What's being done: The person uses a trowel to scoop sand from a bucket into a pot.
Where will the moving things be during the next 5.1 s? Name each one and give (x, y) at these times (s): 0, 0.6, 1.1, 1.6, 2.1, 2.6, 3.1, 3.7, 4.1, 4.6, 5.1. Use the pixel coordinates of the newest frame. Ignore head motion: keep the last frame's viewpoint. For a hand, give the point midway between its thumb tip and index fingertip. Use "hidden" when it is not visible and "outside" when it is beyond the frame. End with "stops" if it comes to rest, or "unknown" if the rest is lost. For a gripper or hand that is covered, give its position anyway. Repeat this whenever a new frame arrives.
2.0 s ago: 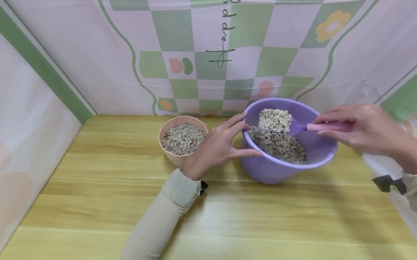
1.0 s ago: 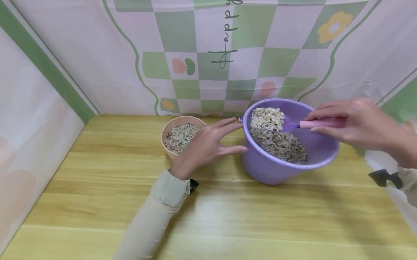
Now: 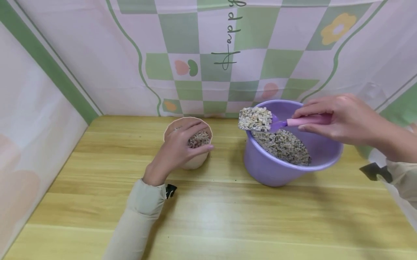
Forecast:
purple trowel with pink handle: (283, 123) (273, 120) (266, 116) (255, 118) (246, 118) (236, 119) (225, 121) (220, 124) (218, 126) (215, 127) (212, 128)
left hand: (221, 140) (204, 139) (199, 139) (194, 140) (192, 141) stops
right hand: (307, 125) (298, 120) (290, 116) (278, 116) (266, 117) (257, 119) (245, 120) (239, 121) (236, 123) (233, 124) (231, 126)

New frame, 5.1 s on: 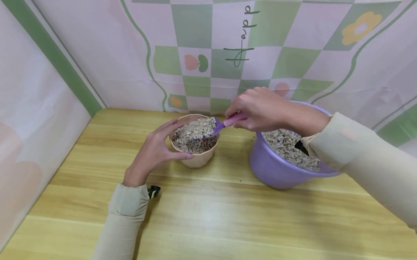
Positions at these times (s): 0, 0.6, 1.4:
right hand: (240, 125) (238, 126) (233, 119)

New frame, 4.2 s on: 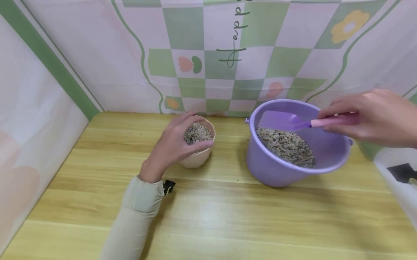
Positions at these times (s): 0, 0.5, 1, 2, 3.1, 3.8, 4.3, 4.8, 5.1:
purple trowel with pink handle: (306, 125) (308, 136) (309, 142) (320, 148) (307, 149) (301, 148) (302, 148) (296, 148) (296, 148)
left hand: (217, 133) (239, 126) (259, 126) (270, 139) (270, 140) (272, 138) stops
right hand: (332, 126) (333, 138) (331, 143) (340, 150) (322, 151) (315, 150) stops

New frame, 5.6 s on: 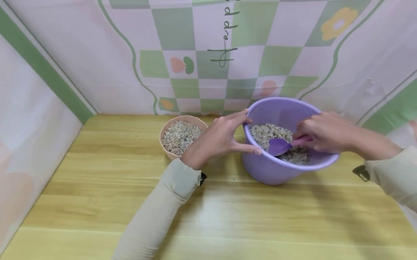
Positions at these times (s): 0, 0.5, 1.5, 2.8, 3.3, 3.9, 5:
purple trowel with pink handle: (289, 145) (289, 145) (283, 142) (283, 139) (285, 136) (286, 135) (289, 132)
right hand: (303, 146) (303, 147) (299, 142) (302, 137) (306, 136) (308, 136) (309, 136)

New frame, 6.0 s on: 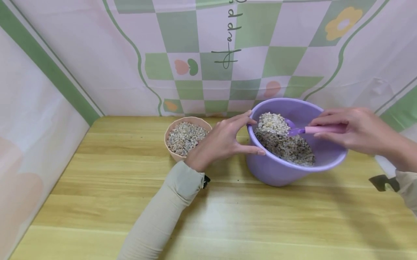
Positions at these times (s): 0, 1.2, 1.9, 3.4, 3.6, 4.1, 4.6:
purple trowel with pink handle: (300, 131) (317, 129) (317, 126) (297, 123) (293, 122) (281, 122) (267, 123)
left hand: (269, 139) (268, 137) (267, 136) (215, 133) (210, 136) (193, 141) (190, 142)
right hand: (322, 133) (338, 132) (338, 128) (319, 126) (315, 126) (303, 124) (290, 123)

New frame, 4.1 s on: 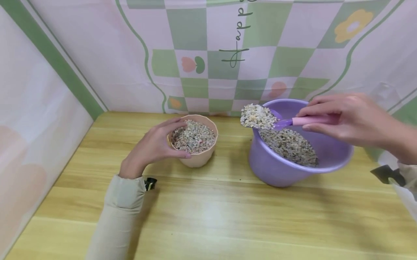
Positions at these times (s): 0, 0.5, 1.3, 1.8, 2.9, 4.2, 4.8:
purple trowel with pink handle: (288, 123) (274, 123) (256, 120) (242, 121) (233, 124) (232, 123) (228, 121)
right hand: (310, 125) (297, 123) (278, 119) (262, 120) (251, 123) (251, 124) (246, 120)

